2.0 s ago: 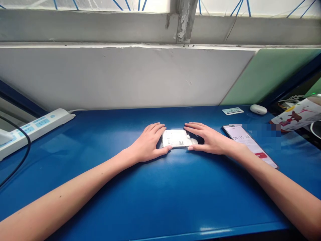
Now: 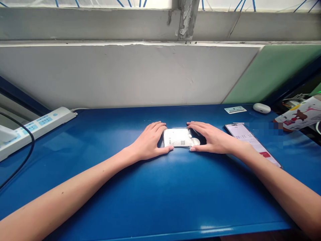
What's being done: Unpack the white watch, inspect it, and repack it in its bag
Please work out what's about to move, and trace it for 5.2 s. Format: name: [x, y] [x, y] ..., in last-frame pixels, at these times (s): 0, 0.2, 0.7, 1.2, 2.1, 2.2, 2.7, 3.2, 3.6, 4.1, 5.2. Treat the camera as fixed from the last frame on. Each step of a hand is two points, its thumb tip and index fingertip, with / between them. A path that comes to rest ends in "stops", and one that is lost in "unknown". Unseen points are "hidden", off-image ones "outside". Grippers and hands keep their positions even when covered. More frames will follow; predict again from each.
right hand: [191, 151]/[186, 126] [192, 151]/[186, 127] [191, 151]/[187, 127] [186, 147]/[182, 129] [192, 136]/[178, 130] [193, 136]/[178, 130] [190, 138]/[185, 136] [189, 137]/[185, 135] [189, 138]/[182, 135] [187, 142]/[183, 136] [190, 140]/[186, 133]

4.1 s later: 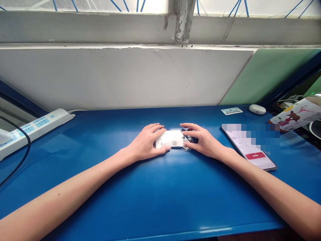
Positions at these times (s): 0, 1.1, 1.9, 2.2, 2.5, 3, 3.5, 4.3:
right hand: [184, 143]/[180, 137] [187, 141]/[183, 134] [185, 141]/[182, 136] [188, 140]/[183, 135] [189, 139]/[185, 136] [185, 144]/[181, 133] [186, 142]/[188, 138] [188, 138]/[185, 134]

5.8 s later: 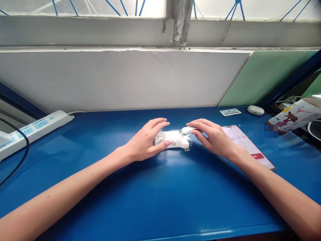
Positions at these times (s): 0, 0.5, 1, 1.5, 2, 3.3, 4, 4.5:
white wristwatch: [182, 133] [182, 120] [172, 132] [172, 137] [172, 135] [170, 131] stops
left hand: [170, 142]/[170, 125] [178, 140]/[186, 146] [181, 137]/[194, 147] [179, 139]/[189, 150] [178, 139]/[189, 149] [175, 135]/[186, 144] [178, 137]/[183, 141] [176, 133]/[183, 136]
right hand: [193, 132]/[186, 127] [178, 110]/[183, 116] [173, 114]/[160, 119] [171, 117]/[157, 119] [172, 115]/[158, 117] [174, 106]/[157, 115] [170, 108]/[161, 110] [170, 106]/[158, 112]

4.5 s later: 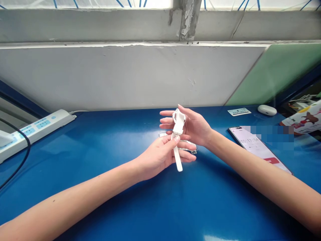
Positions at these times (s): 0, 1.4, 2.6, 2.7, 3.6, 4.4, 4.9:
white wristwatch: [177, 134] [177, 138] [176, 127] [176, 127] [175, 131] [175, 124] [185, 141]
left hand: [185, 135]/[191, 138] [187, 151]/[196, 151] [183, 136]/[185, 143] [183, 135]/[184, 146] [182, 137]/[190, 145] [178, 129]/[181, 135] [182, 150]/[183, 134]
right hand: [177, 106]/[163, 112] [178, 106]/[160, 118] [173, 105]/[164, 110] [172, 107]/[164, 110] [175, 104]/[160, 115] [183, 120]/[172, 117] [197, 144]/[187, 137]

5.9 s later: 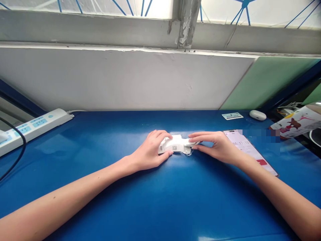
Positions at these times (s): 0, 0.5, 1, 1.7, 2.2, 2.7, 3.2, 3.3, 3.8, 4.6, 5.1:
left hand: [170, 152]/[173, 141] [171, 153]/[174, 141] [172, 153]/[174, 141] [172, 153]/[175, 140] [172, 154]/[176, 141] [172, 153]/[176, 140] [173, 153]/[177, 142] [172, 153]/[177, 141] [172, 153]/[177, 142] [173, 154]/[177, 141] [173, 154]/[180, 143]
right hand: [195, 147]/[188, 143] [193, 145]/[188, 140] [192, 142]/[189, 140] [188, 155]/[181, 133] [196, 140]/[190, 129] [188, 153]/[182, 143] [187, 151]/[179, 142] [187, 151]/[179, 142] [186, 153]/[179, 143] [190, 144]/[181, 139] [192, 143]/[186, 141]

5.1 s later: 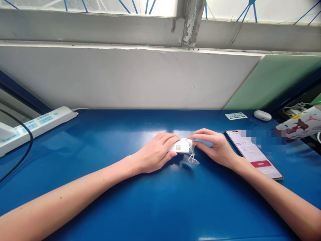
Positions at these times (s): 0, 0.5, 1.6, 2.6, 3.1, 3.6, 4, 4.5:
white wristwatch: hidden [188, 139] [179, 148] [181, 145] [181, 145] [181, 145] [181, 145] [179, 139]
clear plastic pouch with white label: [181, 146] [187, 141] [178, 149] [181, 146] [181, 146] [181, 146] [181, 146] [178, 140]
left hand: [176, 153]/[182, 142] [178, 158]/[178, 129] [180, 168]/[178, 135] [177, 165]/[173, 132] [178, 164]/[175, 132] unknown
right hand: [195, 142]/[188, 140] [201, 129]/[198, 132] [186, 166]/[182, 135] [189, 159]/[185, 130] [189, 157]/[185, 129] [189, 157]/[185, 130] [189, 156]/[184, 131] [192, 145]/[187, 132]

